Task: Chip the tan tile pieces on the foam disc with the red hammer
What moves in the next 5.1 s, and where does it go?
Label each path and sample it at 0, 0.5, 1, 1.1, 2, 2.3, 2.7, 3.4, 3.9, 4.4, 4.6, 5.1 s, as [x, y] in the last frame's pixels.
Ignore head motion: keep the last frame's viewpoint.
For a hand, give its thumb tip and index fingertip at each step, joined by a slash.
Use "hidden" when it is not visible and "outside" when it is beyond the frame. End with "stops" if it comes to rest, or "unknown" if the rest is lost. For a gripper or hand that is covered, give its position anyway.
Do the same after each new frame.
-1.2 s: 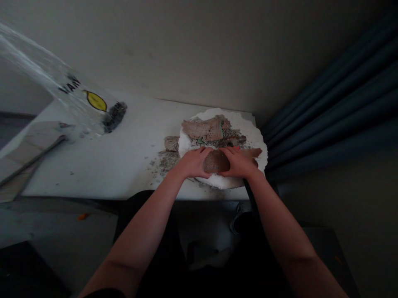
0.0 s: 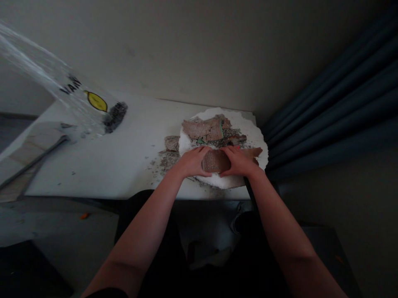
left hand: [211, 176]/[212, 152] [209, 174]/[213, 152] [209, 174]/[213, 152] [209, 174]/[213, 152] [214, 173]/[212, 154] [213, 173]/[211, 156] [216, 173]/[215, 156] stops
right hand: [221, 175]/[218, 151] [221, 173]/[217, 152] [221, 173]/[219, 154] [222, 173]/[219, 154] [220, 172]/[218, 153] [219, 172]/[218, 155] [220, 171]/[217, 166] [219, 166]/[219, 168] stops

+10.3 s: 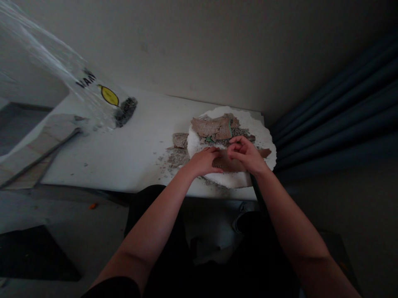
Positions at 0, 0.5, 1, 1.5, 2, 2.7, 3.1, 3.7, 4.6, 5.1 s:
thin tile sliver: hidden hidden hidden hidden hidden hidden hidden [230, 155] [195, 171] hidden
left hand: [222, 173]/[223, 158] [223, 172]/[223, 157] [223, 172]/[222, 157] [223, 172]/[222, 158] [223, 172]/[222, 158] [223, 172]/[223, 158] [223, 172]/[222, 158] [227, 157]/[226, 159] [193, 172]/[193, 172] [186, 149]/[184, 149]
right hand: [229, 154]/[231, 145] [241, 154]/[238, 142] [228, 167]/[227, 166] [228, 167]/[225, 165] [228, 166]/[224, 165] [230, 164]/[228, 166] [230, 163]/[229, 166] [235, 156]/[235, 157] [232, 162]/[230, 164] [226, 167]/[224, 168]

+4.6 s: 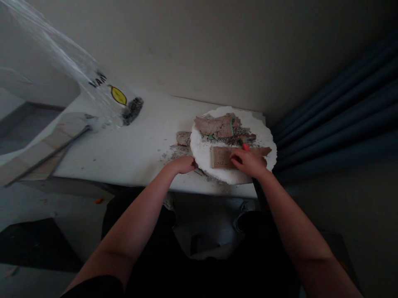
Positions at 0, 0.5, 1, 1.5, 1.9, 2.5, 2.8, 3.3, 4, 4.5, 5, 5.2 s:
thin tile sliver: hidden hidden hidden hidden hidden hidden [234, 152] [214, 163] [199, 171] hidden hidden hidden
left hand: [195, 169]/[195, 170] [188, 147]/[187, 147] [201, 142]/[203, 139] [216, 159]/[218, 153] [216, 168]/[218, 157] [216, 169]/[219, 159] [219, 169]/[220, 158] [215, 169]/[214, 169] [197, 176]/[196, 168] [199, 186]/[206, 176] [197, 190]/[206, 178] [196, 191]/[207, 177]
right hand: [233, 160]/[231, 162] [227, 164]/[225, 166] [227, 163]/[227, 164] [225, 164]/[224, 166] [227, 163]/[225, 166] [229, 164]/[228, 166] [230, 158]/[228, 160] [215, 162]/[217, 165] [223, 169]/[221, 158] [228, 163]/[226, 161] [227, 164]/[225, 166] [226, 164]/[226, 166]

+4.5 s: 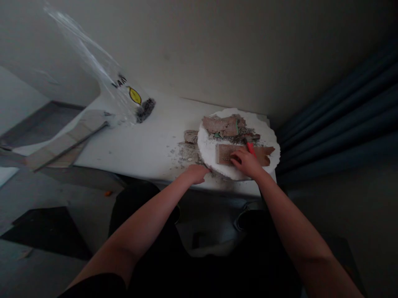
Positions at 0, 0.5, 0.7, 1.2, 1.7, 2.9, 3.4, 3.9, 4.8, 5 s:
thin tile sliver: hidden hidden hidden hidden hidden hidden [230, 155] [203, 179] stops
left hand: [204, 181]/[211, 172] [202, 184]/[210, 174] [201, 185]/[211, 173] [205, 184]/[209, 174] [209, 223]/[213, 218] [209, 220]/[213, 215] [208, 221]/[213, 213] unknown
right hand: [232, 159]/[230, 157] [231, 160]/[229, 162] [230, 160]/[230, 163] [232, 159]/[230, 159] [223, 163]/[223, 165] [229, 159]/[228, 161] [231, 156]/[229, 157] [213, 168]/[208, 165] [226, 159]/[226, 160] [230, 154]/[229, 156]

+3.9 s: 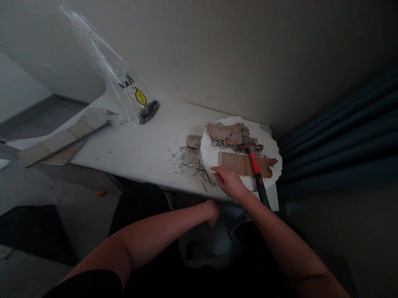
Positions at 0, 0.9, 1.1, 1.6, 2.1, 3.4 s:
right hand: [216, 177]/[211, 173] [229, 168]/[228, 168] [234, 164]/[232, 165] [226, 167]/[224, 162] [228, 170]/[226, 171] [227, 170]/[224, 170]

